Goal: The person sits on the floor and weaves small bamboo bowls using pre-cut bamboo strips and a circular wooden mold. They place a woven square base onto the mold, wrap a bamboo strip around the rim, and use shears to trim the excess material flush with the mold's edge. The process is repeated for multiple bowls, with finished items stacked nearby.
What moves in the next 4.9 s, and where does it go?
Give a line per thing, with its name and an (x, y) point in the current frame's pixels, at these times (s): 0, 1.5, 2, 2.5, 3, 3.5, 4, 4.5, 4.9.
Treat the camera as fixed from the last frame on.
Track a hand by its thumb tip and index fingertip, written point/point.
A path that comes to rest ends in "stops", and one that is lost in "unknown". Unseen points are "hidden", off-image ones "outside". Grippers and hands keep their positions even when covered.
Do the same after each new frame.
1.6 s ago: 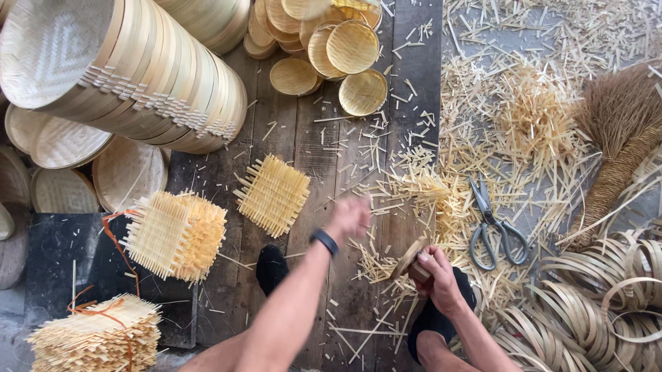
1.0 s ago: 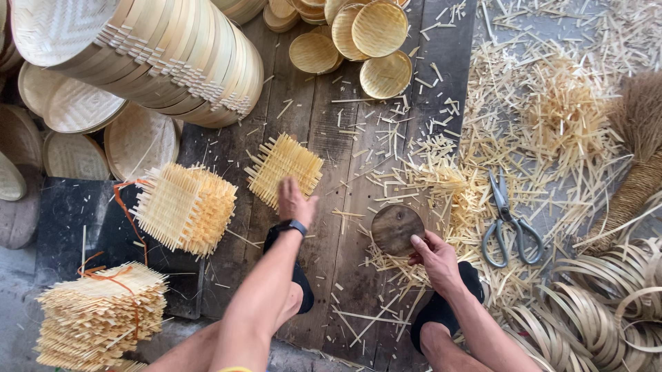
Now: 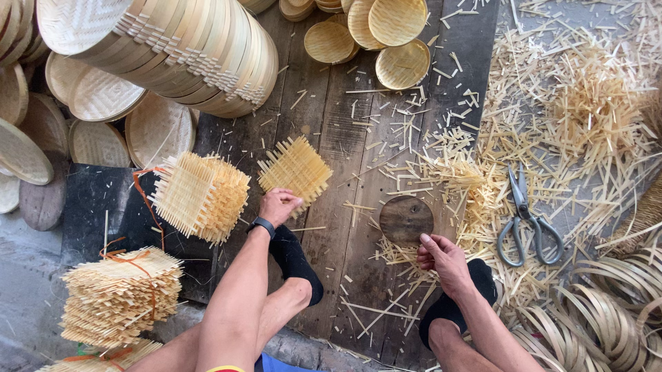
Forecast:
woven bamboo base: (296, 175) (408, 220) (419, 223) (415, 219) (440, 228) stops
bamboo rim ring: hidden hidden hidden hidden hidden (544, 354) (497, 369) (450, 277) (436, 260)
left hand: (300, 202)/(296, 201) (373, 201)/(370, 196) (391, 224)/(386, 217) (384, 215)/(370, 200) (401, 206)/(390, 190) (506, 285)/(515, 291) (454, 237)/(459, 301) (399, 216)/(432, 233) (413, 206)/(414, 228)
right hand: (426, 237)/(422, 240) (451, 224)/(442, 225) (443, 226)/(448, 218) (630, 287)/(646, 285) outside (560, 334)/(576, 310) (466, 306)/(473, 287) (484, 245)/(473, 234) (490, 225)/(477, 250)

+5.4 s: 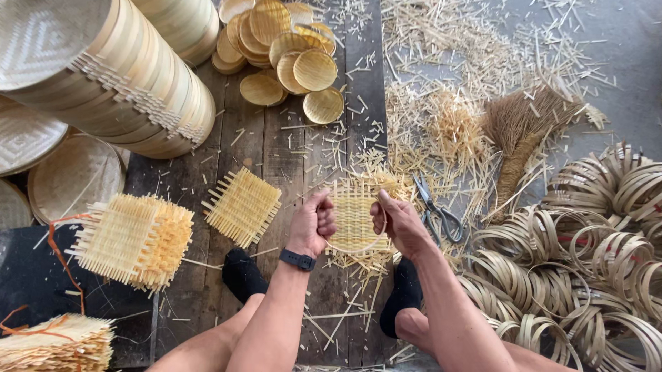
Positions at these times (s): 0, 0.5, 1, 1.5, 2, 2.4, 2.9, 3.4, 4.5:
woven bamboo base: (355, 217) (355, 217) (355, 217) (355, 217) (355, 217) (355, 217) (355, 206) (353, 209) (365, 203)
left hand: (325, 191)/(324, 206) (324, 222)/(321, 218) (327, 225)/(322, 220) (324, 222)/(320, 219) (328, 224)/(323, 217) (328, 224)/(323, 218) (349, 199)/(347, 190) (348, 198)/(344, 202) (356, 244)/(364, 240)
right hand: (380, 198)/(378, 215) (369, 220)/(373, 218) (374, 221)/(375, 219) (370, 221)/(374, 219) (372, 214)/(375, 212) (372, 218)/(376, 215) (350, 235)/(349, 252) (353, 230)/(353, 247) (437, 225)/(442, 224)

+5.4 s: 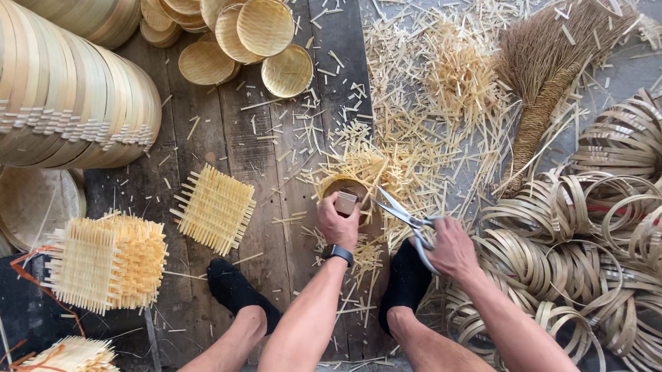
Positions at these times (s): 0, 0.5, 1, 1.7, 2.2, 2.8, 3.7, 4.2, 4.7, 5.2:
round wooden mold with block handle: (345, 200) (350, 205) (355, 208) (353, 208) (353, 211) (353, 215) (351, 214) (350, 217) (351, 219) (356, 225)
woven bamboo base: (344, 186) (347, 189) (353, 191) (350, 193) (351, 196) hidden hidden hidden (349, 212) (355, 219)
bamboo rim ring: (344, 197) (349, 200) (354, 204) (350, 205) (351, 208) (351, 213) hidden hidden (348, 217) (355, 220)
metal shears: (416, 224) (406, 206) (400, 204) (403, 204) (402, 204) (391, 203) (394, 202) (393, 205) (416, 189) (431, 183)
left hand: (359, 205)/(337, 195) (363, 211)/(344, 197) (355, 216)/(354, 194) (359, 217)/(347, 195) (350, 224)/(357, 201) (355, 224)/(351, 200) (354, 224)/(362, 208) (343, 227)/(356, 207) (340, 229)/(355, 206) (336, 215)/(334, 207)
right hand: (409, 239)/(433, 223) (415, 211)/(433, 209) (407, 216)/(426, 201) (424, 206)/(431, 203) (412, 214)/(431, 199) (399, 216)/(421, 200) (401, 214)/(421, 196) (400, 219)/(420, 197) (428, 207)/(444, 204) (375, 212)/(377, 206)

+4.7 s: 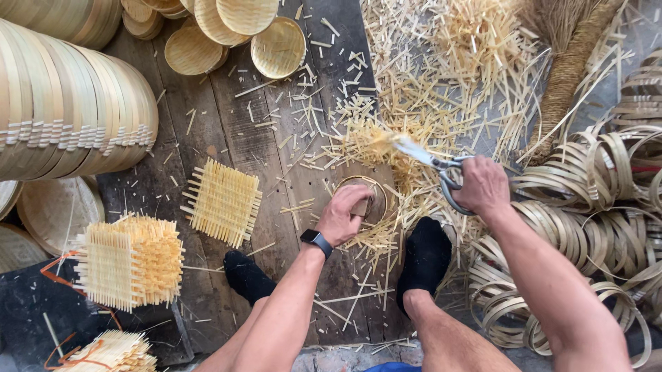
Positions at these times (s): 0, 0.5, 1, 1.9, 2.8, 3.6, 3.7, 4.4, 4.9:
round wooden mold with block handle: (365, 204) (373, 208) (368, 203) (364, 208) (383, 207) (347, 204) (348, 204) hidden hidden
woven bamboo base: (363, 196) (372, 201) (369, 208) (363, 205) (241, 69) hidden hidden hidden hidden
woven bamboo base: (223, 203) (223, 203) (223, 203) (223, 203) (223, 203) (222, 197) (224, 198) (341, 203) (353, 202)
bamboo rim ring: (362, 202) (372, 203) (369, 207) (363, 206) (241, 69) hidden hidden hidden hidden
metal shears: (437, 164) (458, 158) stops
left hand: (354, 215)/(368, 190) (352, 197)/(350, 189) (344, 194)/(348, 194) (345, 213)/(347, 203) (239, 128)/(263, 126) (222, 214)/(209, 221) (223, 222)/(214, 226) (310, 207)/(300, 196) (328, 210)/(319, 196)
right hand: (451, 183)/(470, 178) (391, 193)/(394, 186) (397, 197)/(396, 201) (382, 205)/(391, 208) (395, 201)/(392, 202) (368, 209)/(365, 208) (368, 210)/(367, 211) (386, 194)/(377, 193) (377, 203)/(382, 198)

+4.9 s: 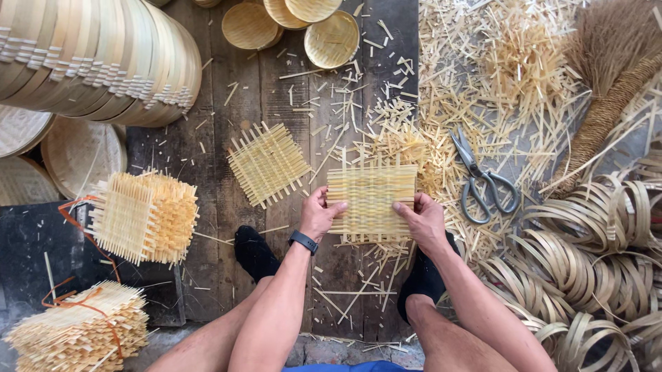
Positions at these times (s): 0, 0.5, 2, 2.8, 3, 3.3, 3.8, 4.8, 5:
bamboo rim ring: hidden hidden (415, 264) (397, 235) (396, 244) (394, 235) (391, 200) (377, 195) (379, 195)
left hand: (345, 204)/(337, 189) (344, 201)/(331, 183) (382, 176)/(388, 222) (382, 196)/(382, 212) (387, 200)/(383, 209) (375, 192)/(370, 205) (362, 198)/(359, 199) (352, 194)/(348, 185) (353, 193)/(349, 186)
right hand: (395, 205)/(400, 201) (467, 194)/(473, 188) (408, 228)/(396, 209) (423, 198)/(429, 227) (418, 200)/(433, 228) (417, 200)/(412, 220) (421, 194)/(430, 190) (403, 189)/(408, 183) (404, 189)/(409, 183)

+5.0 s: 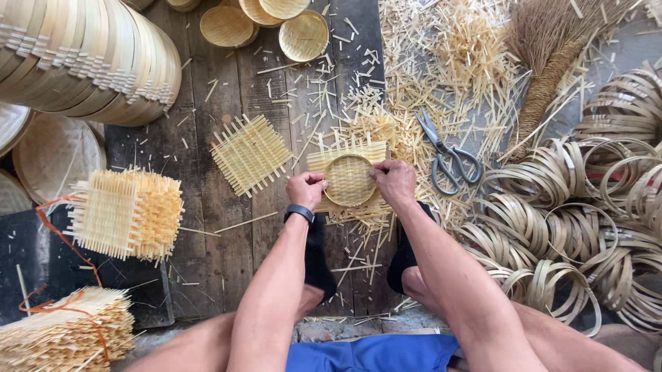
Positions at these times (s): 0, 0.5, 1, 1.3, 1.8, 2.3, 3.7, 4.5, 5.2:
woven bamboo base: (349, 174) (349, 174) (349, 174) (354, 172) (350, 171) (352, 171) (350, 148) (348, 153) (349, 158)
metal shears: (446, 153) (446, 153) (446, 153) (446, 153) (446, 153) (446, 153) (412, 180) (401, 174) (408, 174)
left hand: (325, 181)/(321, 175) (330, 178)/(324, 178) (329, 178)/(323, 176) (353, 160)/(353, 150) (349, 151)/(347, 152) (351, 156)/(348, 149) (362, 186)/(342, 161) (354, 185)/(349, 161) (362, 183)/(352, 164)
right hand: (372, 171)/(376, 165) (374, 172)/(378, 167) (372, 172)/(378, 167) (351, 198)/(350, 213) (374, 164)/(377, 168) (385, 145)/(391, 160) (413, 194)/(430, 176) (415, 177)/(427, 175) (414, 185)/(432, 167)

